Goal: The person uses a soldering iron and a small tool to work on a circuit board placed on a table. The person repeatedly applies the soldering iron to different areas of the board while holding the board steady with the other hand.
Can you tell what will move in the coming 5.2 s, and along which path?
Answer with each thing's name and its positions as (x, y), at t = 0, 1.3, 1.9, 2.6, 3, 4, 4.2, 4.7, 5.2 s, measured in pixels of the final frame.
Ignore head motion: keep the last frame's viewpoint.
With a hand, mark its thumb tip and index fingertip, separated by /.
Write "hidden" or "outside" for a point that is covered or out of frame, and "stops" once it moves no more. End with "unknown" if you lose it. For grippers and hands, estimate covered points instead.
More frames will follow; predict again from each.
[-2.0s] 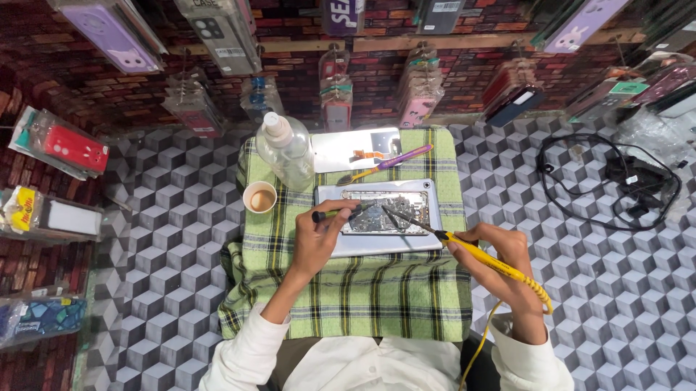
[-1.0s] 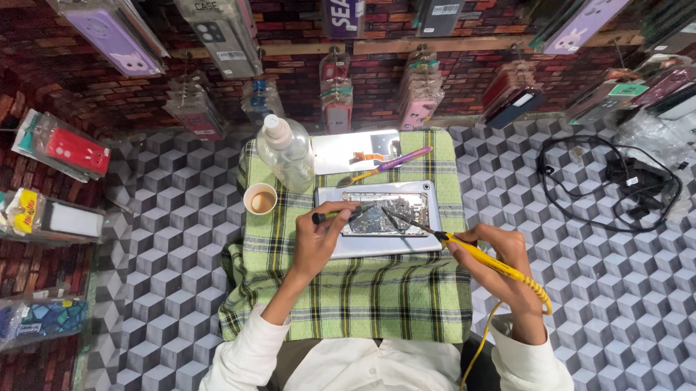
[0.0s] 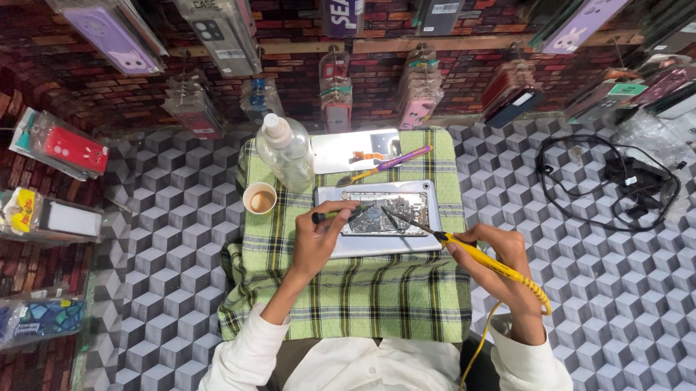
right hand: (453, 246)/(460, 242) (453, 246)/(461, 242) (453, 246)/(461, 243) (453, 246)/(460, 242) (452, 246)/(460, 241) (451, 247)/(460, 241) (448, 249)/(456, 243) (439, 249)/(447, 241) (453, 249)/(460, 241)

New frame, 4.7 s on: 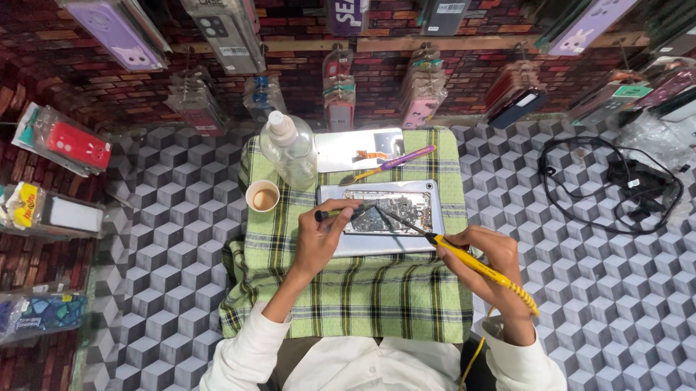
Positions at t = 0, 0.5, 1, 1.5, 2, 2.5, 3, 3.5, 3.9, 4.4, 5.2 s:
yellow soldering iron: (468, 258) (486, 260) (486, 257) (489, 250) (495, 236) (494, 235) (491, 237) stops
right hand: (441, 249)/(450, 241) (455, 249)/(463, 241) (454, 256)/(462, 239) (464, 249)/(465, 231) (469, 233)/(473, 218) (466, 230)/(468, 221) (465, 231)/(467, 222) (462, 234)/(466, 226) stops

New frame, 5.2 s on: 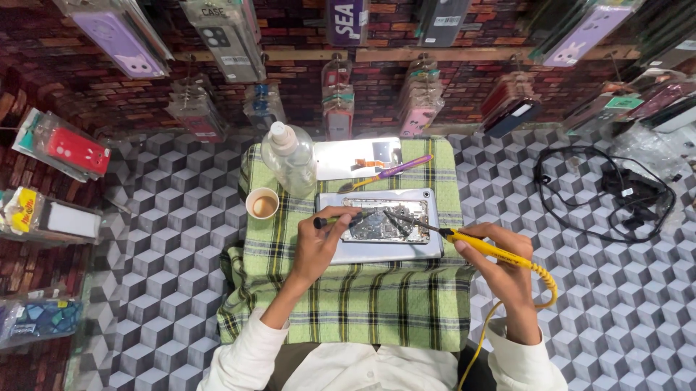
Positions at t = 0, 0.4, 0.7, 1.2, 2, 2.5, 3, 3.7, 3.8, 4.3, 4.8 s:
yellow soldering iron: (485, 248) (483, 251) (484, 250) (486, 249) (484, 253) (482, 255) (480, 256) (476, 257) stops

